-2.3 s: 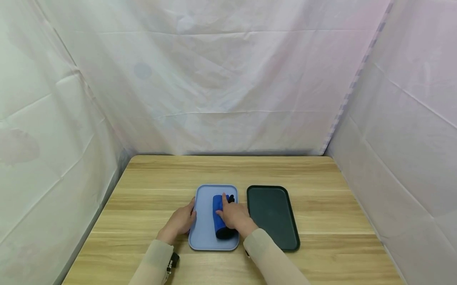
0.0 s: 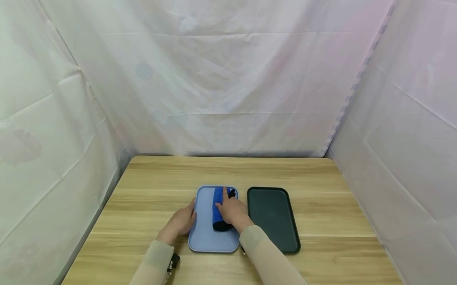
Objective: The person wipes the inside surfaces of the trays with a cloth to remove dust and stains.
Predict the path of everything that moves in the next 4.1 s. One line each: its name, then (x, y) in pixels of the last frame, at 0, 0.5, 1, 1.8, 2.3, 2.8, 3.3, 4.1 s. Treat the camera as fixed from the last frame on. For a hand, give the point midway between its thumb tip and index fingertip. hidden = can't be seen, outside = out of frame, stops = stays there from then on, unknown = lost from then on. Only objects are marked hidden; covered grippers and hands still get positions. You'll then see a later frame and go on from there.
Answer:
folded blue and black cloth: (223, 209) (223, 210) (225, 210) (253, 210) (269, 210) stops
left hand: (194, 207) (193, 207) (192, 208) (231, 216) (248, 224) (251, 227) (251, 231) (251, 231)
right hand: (220, 197) (220, 197) (223, 197) (252, 198) (268, 197) (271, 193) (269, 195) (268, 197)

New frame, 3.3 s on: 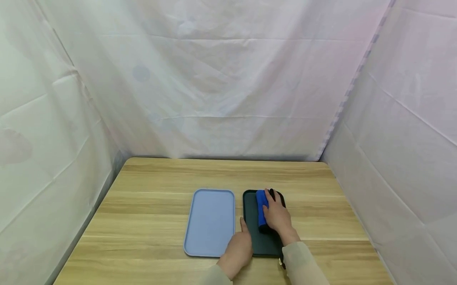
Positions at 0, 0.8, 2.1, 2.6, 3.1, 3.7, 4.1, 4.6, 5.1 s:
folded blue and black cloth: (267, 211) (265, 212) (257, 212) (255, 211) (255, 214) (256, 218) (256, 221) (256, 224) (257, 227)
right hand: (265, 199) (263, 200) (254, 199) (253, 201) (252, 203) (252, 208) (253, 211) (253, 213) (254, 216)

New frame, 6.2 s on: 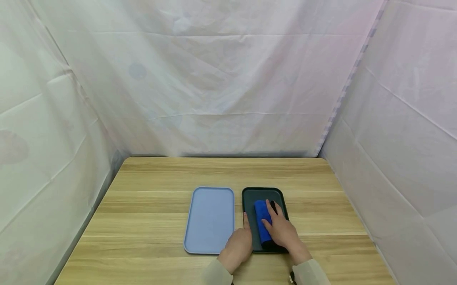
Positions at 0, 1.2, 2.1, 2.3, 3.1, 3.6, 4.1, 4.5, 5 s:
folded blue and black cloth: (266, 224) (272, 224) (274, 222) (274, 220) (274, 212) (273, 209) (271, 209) (268, 210) (263, 209)
right hand: (265, 212) (272, 213) (273, 210) (274, 208) (273, 200) (269, 198) (268, 198) (264, 198) (259, 198)

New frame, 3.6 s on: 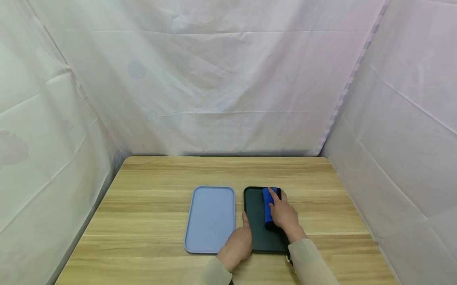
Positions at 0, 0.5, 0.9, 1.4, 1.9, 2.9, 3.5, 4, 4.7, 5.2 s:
folded blue and black cloth: (273, 208) (272, 209) (269, 209) (264, 209) (260, 208) (256, 209) (256, 212) (257, 216) (257, 221) (258, 222)
right hand: (270, 197) (268, 197) (265, 197) (259, 197) (255, 197) (249, 199) (249, 203) (250, 208) (251, 213) (251, 213)

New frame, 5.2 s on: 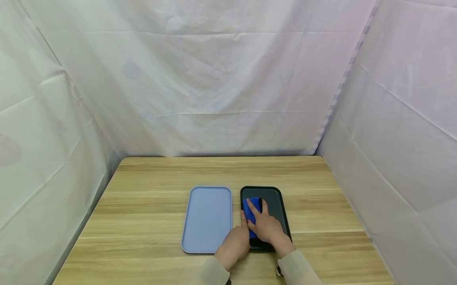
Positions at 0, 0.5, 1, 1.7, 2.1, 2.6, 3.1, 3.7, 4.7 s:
folded blue and black cloth: (254, 221) (256, 221) (262, 221) (269, 222) (273, 223) (273, 222) (273, 218) (271, 213) (270, 208)
right hand: (247, 212) (251, 212) (255, 213) (264, 212) (268, 212) (268, 211) (268, 208) (267, 203) (265, 198)

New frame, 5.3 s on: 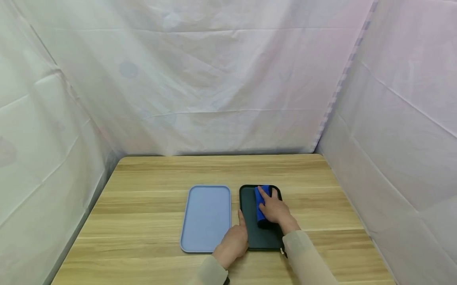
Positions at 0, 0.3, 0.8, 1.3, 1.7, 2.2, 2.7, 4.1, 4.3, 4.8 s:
folded blue and black cloth: (266, 207) (262, 207) (258, 207) (254, 206) (252, 206) (251, 207) (252, 209) (254, 217) stops
right hand: (260, 196) (257, 196) (252, 197) (248, 197) (245, 198) (244, 199) (244, 200) (246, 209) stops

